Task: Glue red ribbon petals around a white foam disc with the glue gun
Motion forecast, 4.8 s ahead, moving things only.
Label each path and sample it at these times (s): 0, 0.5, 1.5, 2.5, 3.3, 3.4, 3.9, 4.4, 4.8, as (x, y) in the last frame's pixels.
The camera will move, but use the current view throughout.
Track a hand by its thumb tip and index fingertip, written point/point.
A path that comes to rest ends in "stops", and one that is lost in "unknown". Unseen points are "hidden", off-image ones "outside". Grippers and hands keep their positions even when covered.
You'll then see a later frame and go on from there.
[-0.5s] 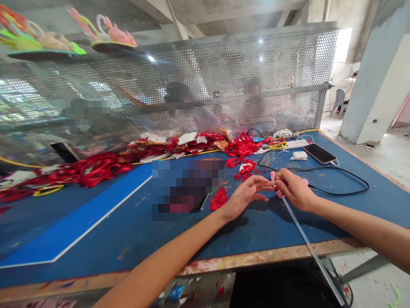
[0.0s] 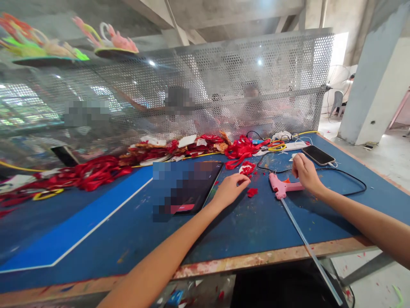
pink hot glue gun: (280, 186) (280, 186) (278, 186) (278, 182) (279, 182) (279, 185) (277, 193) stops
red ribbon petal: (252, 192) (253, 191) (253, 182) (266, 193) stops
small red ribbon bud: hidden hidden (251, 195) hidden (255, 182) (255, 182) (255, 182) (255, 181) (254, 179)
left hand: (249, 181)/(251, 185) (253, 190)/(253, 192) (252, 180)/(254, 179) (268, 195)/(264, 185) (257, 181)/(255, 180) (257, 181)/(255, 180) (255, 180)/(254, 180) stops
right hand: (294, 155)/(297, 168) (319, 139)/(319, 157) (285, 191)/(282, 185) (271, 199)/(261, 186) (281, 185)/(279, 179) (280, 187)/(278, 183) (280, 193)/(279, 191) stops

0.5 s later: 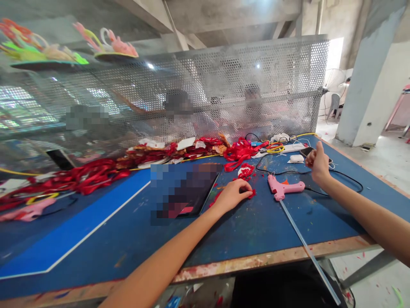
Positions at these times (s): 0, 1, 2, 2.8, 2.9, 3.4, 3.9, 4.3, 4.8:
red ribbon petal: (252, 193) (252, 184) (264, 195) stops
small red ribbon bud: hidden (250, 197) hidden (253, 184) (254, 183) (253, 184) (253, 183) (252, 181) (256, 183)
left hand: (252, 192)/(252, 194) (251, 182)/(252, 181) (266, 197)/(262, 187) (255, 183)/(253, 182) (255, 183)/(253, 182) (254, 182)/(253, 182) (254, 181)/(252, 181) (251, 181)/(251, 180) (257, 183)/(255, 183)
right hand: (316, 141)/(316, 158) (284, 192)/(280, 187) (270, 200)/(260, 188) (280, 187)/(277, 181) (279, 189)/(276, 185) (279, 195)/(277, 192) (279, 194)/(278, 193) (280, 193)/(279, 192) (287, 184)/(280, 175)

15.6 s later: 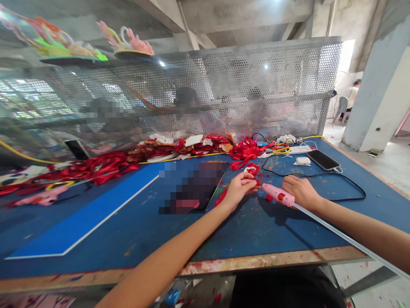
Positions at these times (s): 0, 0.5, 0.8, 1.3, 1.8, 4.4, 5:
pink hot glue gun: (280, 195) (288, 174) (299, 167) (297, 164) (291, 174) stops
small red ribbon bud: (258, 183) (252, 179) (252, 177) (258, 180) hidden hidden hidden
left hand: (259, 183)/(252, 179) (254, 177)/(247, 176) (252, 177)/(245, 175) (257, 179)/(248, 175) (272, 195)/(265, 183) (271, 199)/(266, 196) (273, 188)/(263, 177)
right hand: (282, 194)/(285, 194) (279, 179)/(284, 185) (297, 159)/(293, 170) (292, 167)/(293, 164) (277, 197)/(273, 198) (287, 209)/(288, 217) (278, 189)/(277, 190)

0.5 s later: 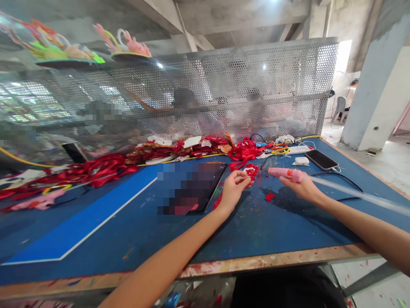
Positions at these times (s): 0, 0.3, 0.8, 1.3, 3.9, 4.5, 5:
pink hot glue gun: (286, 175) (297, 167) (296, 164) (290, 174) stops
red ribbon petal: (270, 197) (270, 197) (270, 197) (270, 197) (272, 201) (271, 193) (274, 188)
left hand: (253, 178)/(246, 177) (250, 178)/(244, 176) (256, 180)/(247, 176) (271, 195)/(264, 183) (270, 199)/(265, 197) (272, 188)/(262, 178) (275, 186)/(265, 177)
right hand: (278, 179)/(283, 185) (296, 159)/(292, 170) (290, 167)/(292, 164) (276, 198)/(272, 198) (286, 209)/(287, 217) (277, 189)/(276, 191) (278, 189)/(276, 190)

